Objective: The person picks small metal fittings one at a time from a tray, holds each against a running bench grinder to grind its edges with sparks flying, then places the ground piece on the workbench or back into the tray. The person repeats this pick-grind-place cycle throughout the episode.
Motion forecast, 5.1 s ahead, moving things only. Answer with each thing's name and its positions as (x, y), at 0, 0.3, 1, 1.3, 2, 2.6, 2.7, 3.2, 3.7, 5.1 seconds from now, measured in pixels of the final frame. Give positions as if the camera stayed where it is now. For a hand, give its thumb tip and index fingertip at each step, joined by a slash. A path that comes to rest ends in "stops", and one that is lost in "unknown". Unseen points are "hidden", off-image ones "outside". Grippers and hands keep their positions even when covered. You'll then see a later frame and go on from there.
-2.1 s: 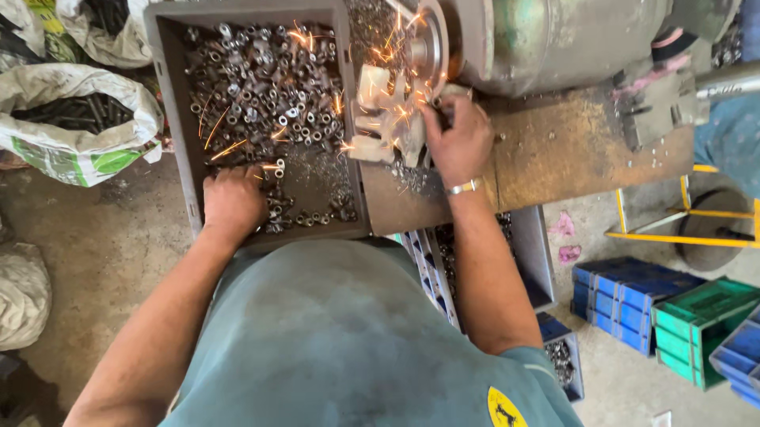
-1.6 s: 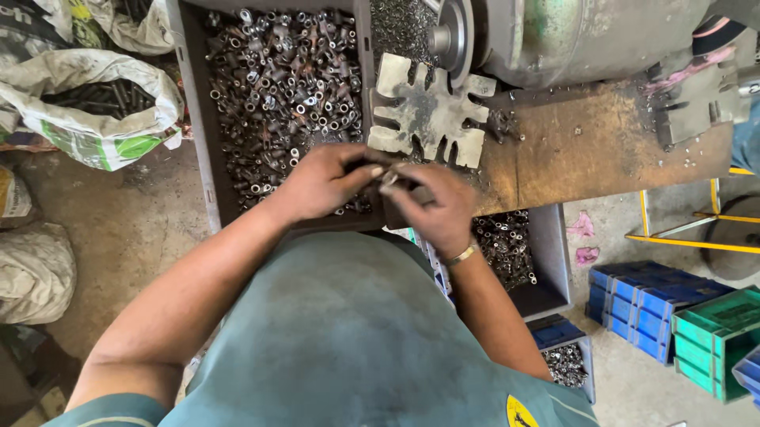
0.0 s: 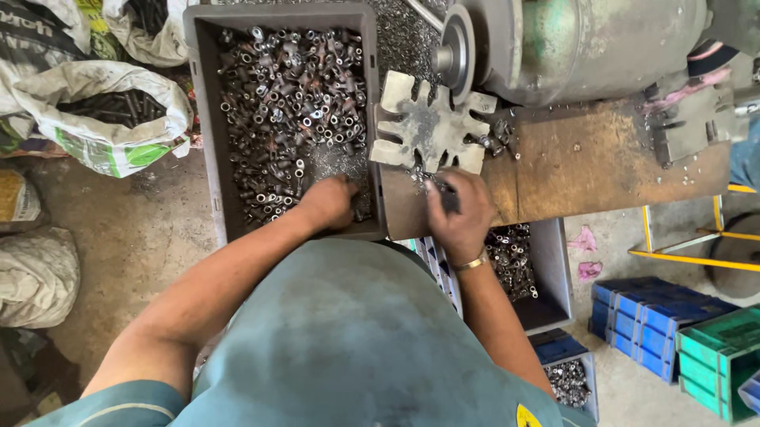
small metal fitting: (353, 187) (387, 191) (459, 116) (461, 103) (448, 138) hidden hidden hidden hidden hidden
small metal fitting: hidden hidden hidden hidden hidden (390, 163) (409, 147) (455, 105) (452, 101) hidden
left hand: (348, 209)/(351, 192) (383, 185)/(371, 175) unknown
right hand: (430, 181)/(443, 173) (382, 201)/(397, 183) (450, 120)/(473, 115) (455, 110)/(479, 108) (448, 146)/(460, 147) (388, 172)/(408, 150) (406, 154)/(425, 138) (447, 110)/(468, 111) (437, 109)/(460, 106) (450, 103)/(479, 104)

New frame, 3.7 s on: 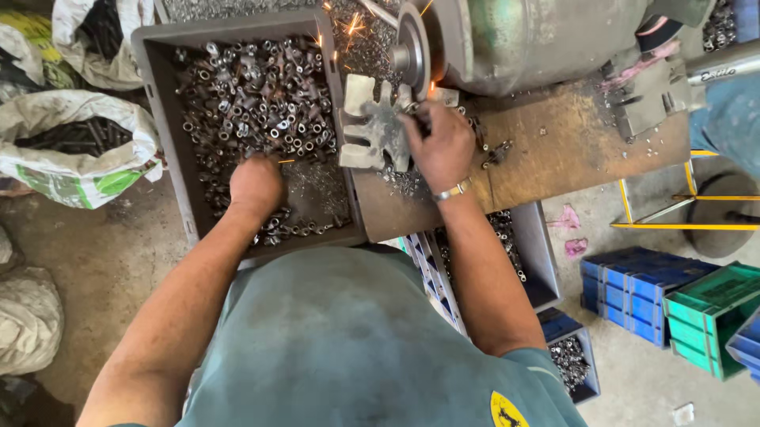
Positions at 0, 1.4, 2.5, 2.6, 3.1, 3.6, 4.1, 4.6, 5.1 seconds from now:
small metal fitting: hidden hidden (418, 126) (423, 117) (423, 114) (423, 105) hidden hidden hidden
small metal fitting: hidden hidden hidden hidden hidden hidden (302, 183) (381, 149) (422, 113)
left hand: (280, 174)/(275, 166) (240, 210)/(244, 209) (268, 201)/(269, 190) (251, 216)/(251, 207) (238, 220)/(238, 223) (243, 227)/(240, 219) (316, 197)/(312, 180) (344, 164)/(337, 167) (274, 206)/(258, 186)
right hand: (405, 119)/(426, 112) (417, 111)/(445, 108) (413, 135)/(433, 124) (415, 126)/(436, 119) (415, 121)/(434, 119) (415, 111)/(436, 106) (388, 174)/(408, 153) (377, 161)/(399, 138) (415, 120)/(437, 115)

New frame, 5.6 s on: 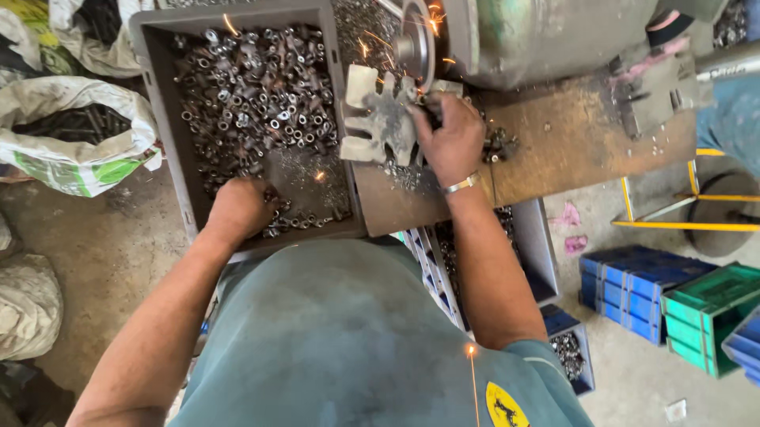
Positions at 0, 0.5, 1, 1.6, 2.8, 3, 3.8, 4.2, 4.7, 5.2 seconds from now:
small metal fitting: hidden (368, 174) (424, 105) (430, 98) hidden hidden hidden hidden hidden hidden
small metal fitting: hidden hidden hidden hidden hidden hidden hidden (350, 175) (425, 113) (427, 109)
left hand: (279, 202)/(269, 194) (359, 166)/(357, 154) (257, 200)/(259, 192) (248, 197)/(253, 192) (289, 182)/(284, 164) (267, 193)/(270, 184) (271, 200)/(265, 187) (331, 173)/(338, 150) (268, 214)/(271, 204) (262, 213)/(264, 210)
right hand: (415, 109)/(436, 103) (362, 189)/(380, 164) (414, 111)/(436, 110) (420, 104)/(445, 102) (419, 124)/(438, 110) (420, 114)/(439, 106) (443, 121)/(461, 114) (354, 188)/(369, 168) (418, 119)/(438, 110) (421, 115)/(438, 117)

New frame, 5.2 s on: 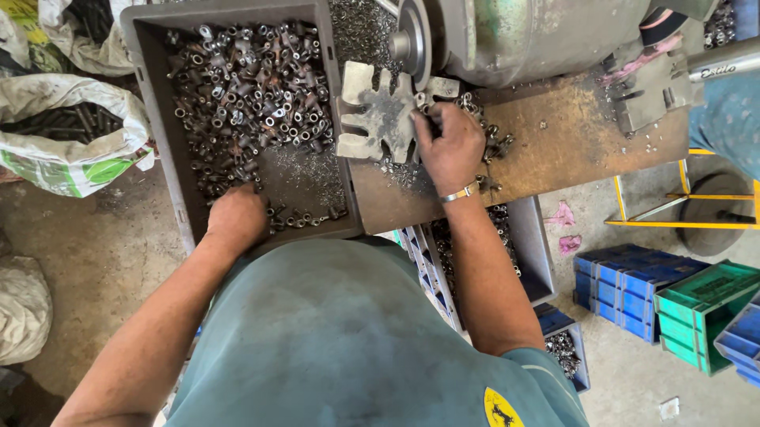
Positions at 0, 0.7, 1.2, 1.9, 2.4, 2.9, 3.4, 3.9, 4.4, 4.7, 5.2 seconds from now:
small metal fitting: hidden hidden (327, 182) (421, 98) (430, 93) (406, 132) hidden hidden hidden hidden hidden
small metal fitting: hidden hidden hidden hidden hidden hidden (356, 194) (419, 126) (424, 98) (429, 94) hidden
left hand: (256, 211)/(258, 208) (264, 220)/(262, 207) (314, 192)/(317, 163) (249, 207)/(242, 197) (211, 196)/(209, 184) (229, 196)/(234, 188) (344, 190)/(355, 149) (302, 171)/(292, 152) (263, 176)/(245, 167) (251, 174)/(244, 165) (305, 177)/(294, 173)
right hand: (416, 112)/(434, 113) (412, 99)/(434, 98) (381, 176)/(403, 151) (418, 108)/(434, 105) (419, 100)/(443, 99) (412, 142)/(429, 139) (356, 209)/(364, 183) (413, 133)/(436, 120) (418, 104)/(440, 103) (417, 100)/(442, 98) (412, 156)/(434, 138)

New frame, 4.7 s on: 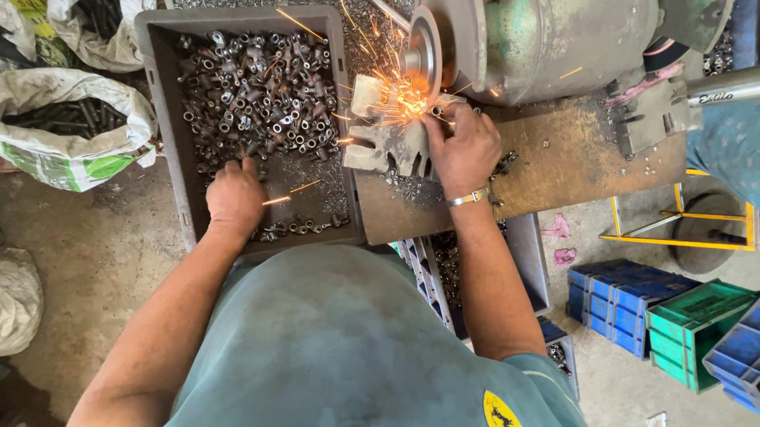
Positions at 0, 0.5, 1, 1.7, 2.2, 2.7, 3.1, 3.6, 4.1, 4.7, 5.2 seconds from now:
small metal fitting: hidden (307, 184) (426, 133) (429, 120) (432, 112) (418, 124) (447, 141) (447, 141) (447, 141) hidden hidden
small metal fitting: hidden hidden hidden hidden hidden hidden (278, 180) (376, 183) (362, 216) (344, 189) (291, 200)
handful of metal fittings: (505, 163) (505, 163) (505, 163) (505, 163) (505, 163) (505, 163) (505, 163) (505, 163) (505, 163) (476, 149) (515, 243)
left hand: (253, 179)/(247, 170) (309, 186)/(297, 181) (331, 183)/(327, 172) (319, 196)/(314, 186) (309, 191)/(305, 181) (270, 183)/(270, 171) (285, 184)/(284, 174) (360, 177)/(366, 178) (358, 194)/(361, 184) (348, 193)/(352, 178) (293, 203)/(305, 187)
right hand: (423, 116)/(447, 115) (416, 171)/(438, 155) (422, 144)/(439, 127) (423, 128)/(441, 117) (430, 119)/(452, 113) (415, 131)/(434, 128) (448, 160)/(463, 162) (404, 206)/(408, 211) (375, 242)/(371, 233) (440, 143)/(456, 122) (492, 238)/(503, 210)

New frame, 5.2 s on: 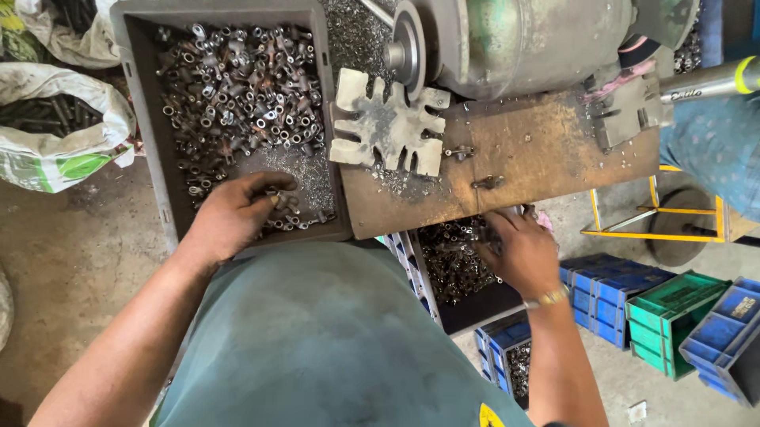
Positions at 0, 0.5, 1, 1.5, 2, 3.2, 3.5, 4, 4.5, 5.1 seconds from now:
small metal fitting: (277, 196) (338, 195) (369, 211) (424, 112) (417, 104) hidden hidden hidden hidden hidden
small metal fitting: hidden hidden hidden hidden hidden (273, 134) (375, 147) (415, 113) (417, 106) (410, 161)
left hand: (278, 199)/(290, 183) (343, 201)/(346, 185) (361, 203)/(365, 191) (320, 208)/(322, 195) (306, 213)/(308, 203) (286, 143)/(278, 134) (335, 160)/(340, 146) (323, 193)/(320, 181) (302, 209)/(298, 192) (232, 121)/(228, 109)
right hand: (477, 232)/(487, 205) (456, 175)/(458, 154) (366, 227)/(383, 205) (414, 119)/(437, 109) (411, 113)/(430, 109) (367, 172)/(383, 159) (371, 158)/(389, 139) (407, 117)/(428, 116) (402, 110)/(425, 109) (431, 143)/(429, 132)

